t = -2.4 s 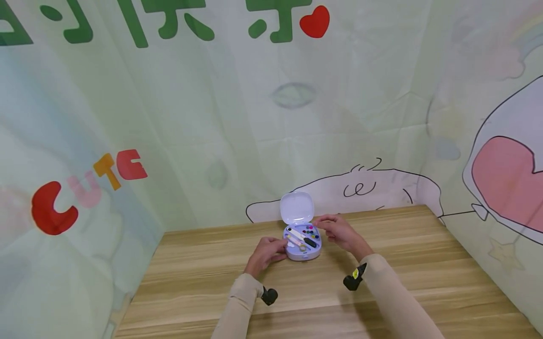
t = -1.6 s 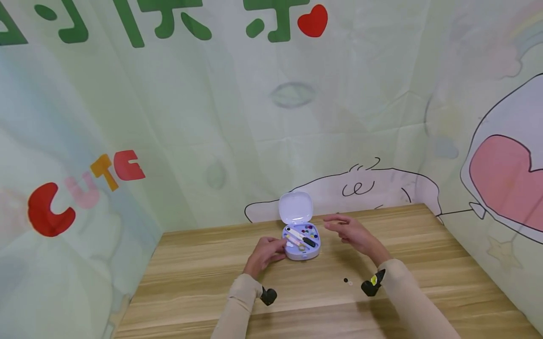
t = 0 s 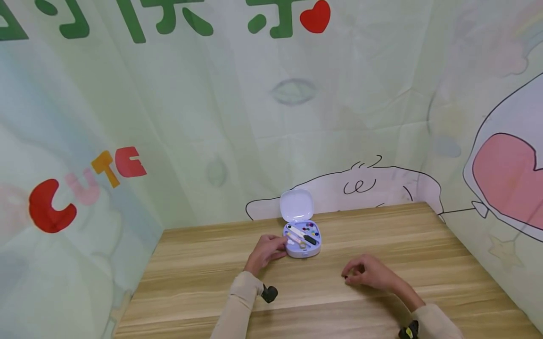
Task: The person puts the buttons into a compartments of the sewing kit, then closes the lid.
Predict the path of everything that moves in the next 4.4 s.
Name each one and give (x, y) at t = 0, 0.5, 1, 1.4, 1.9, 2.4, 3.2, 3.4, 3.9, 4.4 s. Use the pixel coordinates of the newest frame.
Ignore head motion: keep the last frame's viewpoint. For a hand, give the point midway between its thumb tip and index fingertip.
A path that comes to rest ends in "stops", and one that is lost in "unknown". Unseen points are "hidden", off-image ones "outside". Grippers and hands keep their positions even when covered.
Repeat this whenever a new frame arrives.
small black button: (346, 278) (345, 278) (344, 277) hidden hidden hidden hidden hidden (313, 225) (313, 225)
right hand: (332, 276) (333, 277) (332, 274) (328, 264) (316, 245) (306, 226) (300, 217) (301, 217) (311, 222) (326, 237)

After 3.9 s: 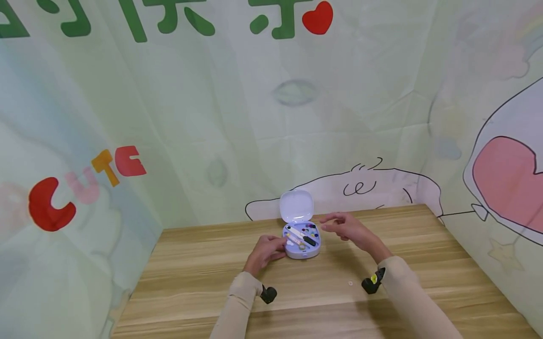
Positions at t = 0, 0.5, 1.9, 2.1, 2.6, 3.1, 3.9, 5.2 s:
right hand: (311, 223) (325, 238) (337, 280) (338, 281) (337, 278) (329, 261) (306, 230) (302, 216)

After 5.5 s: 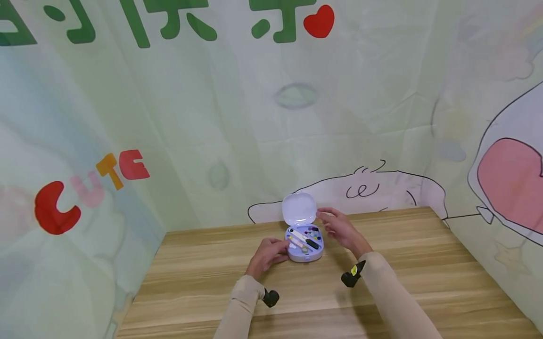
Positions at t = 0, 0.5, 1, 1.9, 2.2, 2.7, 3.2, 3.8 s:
lavender sewing kit lid: (300, 208) (300, 209) (301, 213) (304, 236) stops
right hand: (307, 211) (305, 204) (309, 206) (308, 234) (309, 233) (306, 238) stops

